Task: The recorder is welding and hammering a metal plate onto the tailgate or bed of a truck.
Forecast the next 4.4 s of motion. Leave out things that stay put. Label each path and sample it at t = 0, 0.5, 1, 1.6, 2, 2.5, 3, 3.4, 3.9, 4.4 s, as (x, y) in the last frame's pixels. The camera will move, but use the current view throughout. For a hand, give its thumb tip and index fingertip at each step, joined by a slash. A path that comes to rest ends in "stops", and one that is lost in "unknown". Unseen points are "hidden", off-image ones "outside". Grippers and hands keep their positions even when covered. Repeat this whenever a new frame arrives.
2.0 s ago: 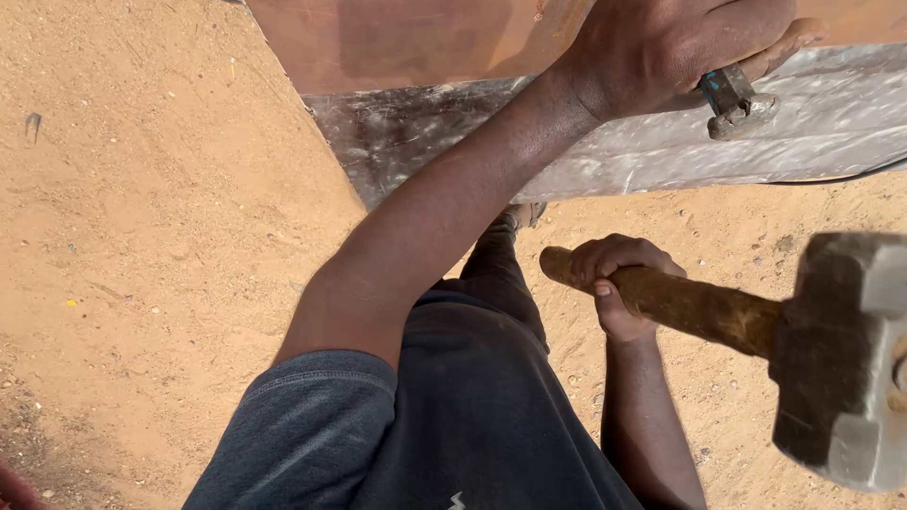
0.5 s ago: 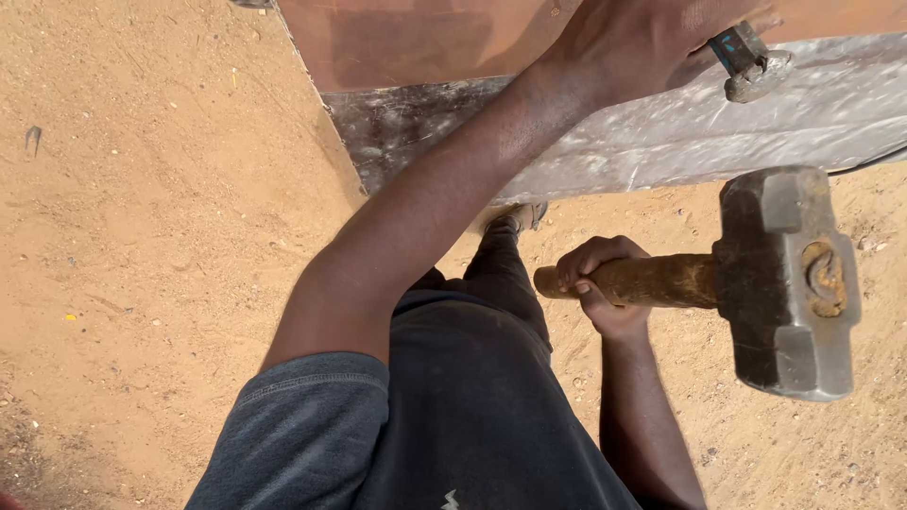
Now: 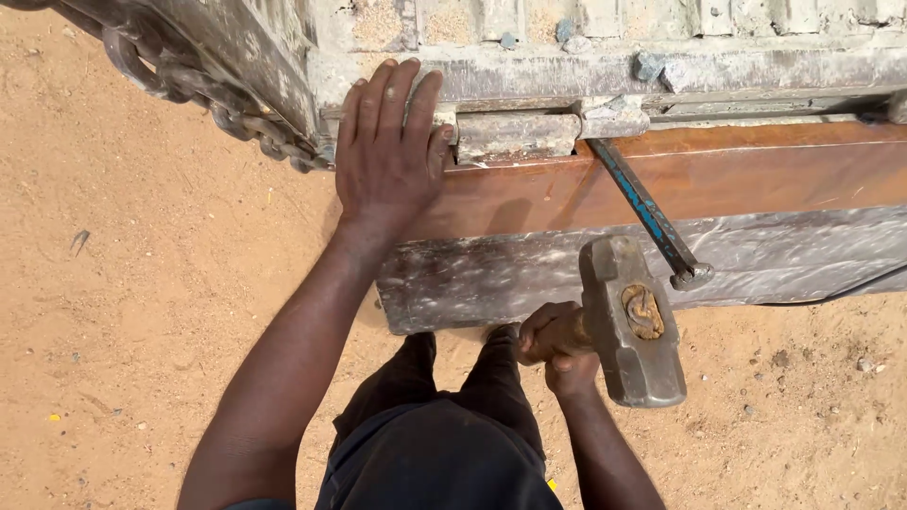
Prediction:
sledgehammer with wooden handle: (612, 326) (535, 279) (494, 245) (503, 278) (481, 232) (462, 230) (439, 239) (469, 231) (509, 238) (493, 284)
left hand: (448, 128)/(431, 76) (423, 121)/(429, 71) (410, 128)/(423, 116) (406, 133)/(409, 123) (409, 153)/(399, 137) (405, 209)/(372, 168) (388, 212)/(356, 165) (390, 192)/(362, 152) (389, 193)/(352, 152) (393, 251)/(381, 217)
right hand: (557, 358)/(531, 335) (507, 288)/(508, 288) (487, 294)/(486, 302) (479, 291)/(483, 292) (472, 276)/(474, 279) (449, 292)/(462, 284) (431, 279)/(447, 282) (459, 272)/(466, 274) (502, 266)/(502, 274) (510, 329)/(517, 298)

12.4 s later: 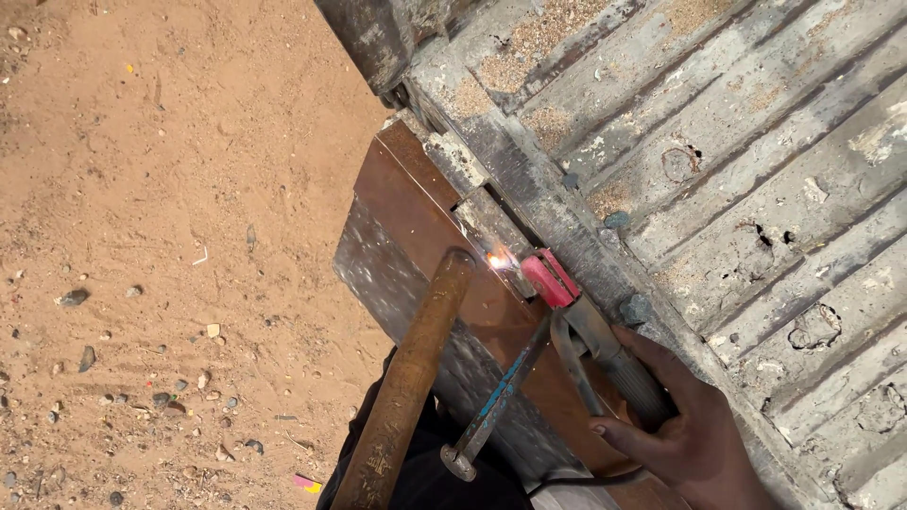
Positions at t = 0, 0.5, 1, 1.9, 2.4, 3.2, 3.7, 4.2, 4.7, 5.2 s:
sledgehammer with wooden handle: hidden hidden (308, 411) (157, 407) (158, 362) (212, 417) outside (249, 482) outside (381, 507)
red-tipped welding electrode holder: (595, 340) (685, 430) outside outside outside outside outside outside outside outside
right hand: (597, 425)/(623, 333) outside/(730, 440) outside outside outside outside outside outside outside outside

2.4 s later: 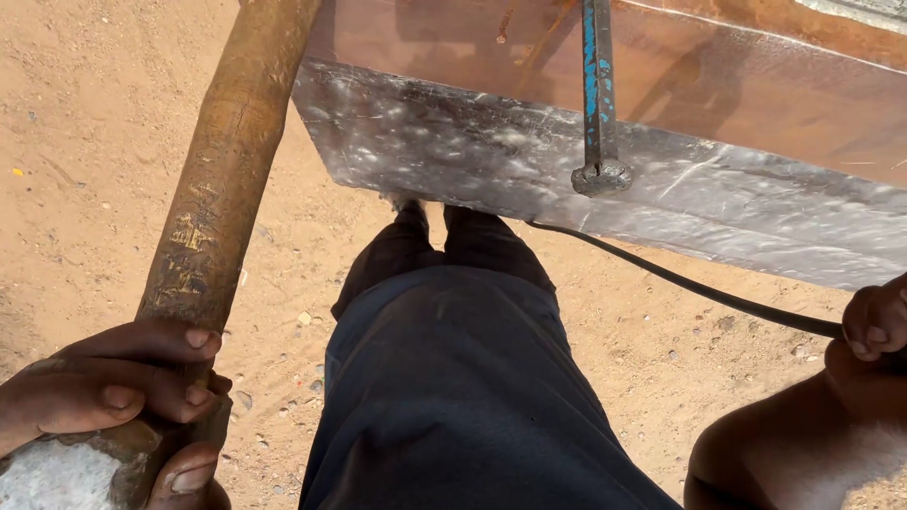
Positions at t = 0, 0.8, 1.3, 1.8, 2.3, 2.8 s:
sledgehammer with wooden handle: (198, 255) (306, 255) (579, 313) (404, 344) (572, 259) (562, 237)
red-tipped welding electrode holder: (824, 272) outside outside outside outside (844, 42)
left hand: (213, 428)/(153, 372) (333, 425)/(286, 390) (595, 495)/(562, 470) (431, 498)/(401, 493) (594, 375)/(563, 361) (619, 391)/(579, 378)
right hand: (906, 339)/(884, 338) (901, 364)/(880, 284) outside/(889, 356) outside outside (817, 182)/outside

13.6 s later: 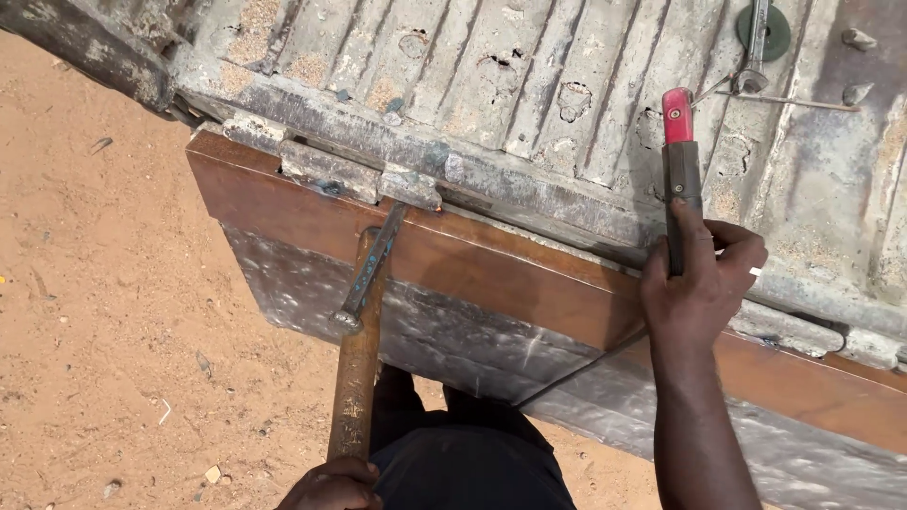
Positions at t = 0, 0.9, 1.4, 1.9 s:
sledgehammer with wooden handle: (356, 375) (145, 362) (84, 338) (115, 318)
red-tipped welding electrode holder: (682, 177) (679, 390) (527, 494) (303, 306)
left hand: (364, 488)/(358, 480) (149, 458)/(122, 435) (104, 424)/(84, 390) (114, 427)/(82, 393)
right hand: (669, 246)/(687, 210) (655, 425)/(662, 389) (491, 485)/(496, 459) (288, 362)/(314, 327)

